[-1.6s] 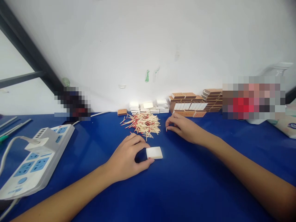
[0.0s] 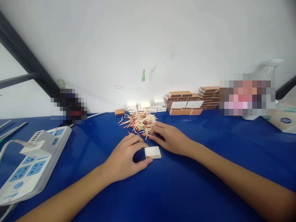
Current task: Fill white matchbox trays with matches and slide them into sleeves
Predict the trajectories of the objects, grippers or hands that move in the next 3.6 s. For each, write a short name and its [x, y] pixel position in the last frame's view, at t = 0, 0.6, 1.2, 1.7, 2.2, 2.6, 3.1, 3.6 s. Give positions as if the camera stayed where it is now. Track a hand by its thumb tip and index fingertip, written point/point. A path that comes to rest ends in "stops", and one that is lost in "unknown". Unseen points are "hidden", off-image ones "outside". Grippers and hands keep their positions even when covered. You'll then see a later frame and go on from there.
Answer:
red-tipped wooden match: hidden [157, 133] [161, 133] [151, 143] [152, 141] [150, 148] [151, 151] hidden
red-tipped wooden match: hidden hidden hidden hidden [142, 137] [140, 134] [148, 139] [151, 150]
left hand: [151, 159]/[150, 150] [150, 157]/[150, 147] [150, 157]/[150, 147] [151, 153]/[149, 143] [141, 139]/[142, 139] [138, 136]/[139, 136] [144, 141]/[146, 142] [152, 156]/[148, 140]
right hand: [151, 136]/[154, 139] [161, 132]/[164, 134] [165, 131]/[168, 135] [157, 141]/[159, 144] [155, 140]/[155, 142] [151, 144]/[151, 147] [148, 142]/[149, 144] [155, 145]/[153, 147]

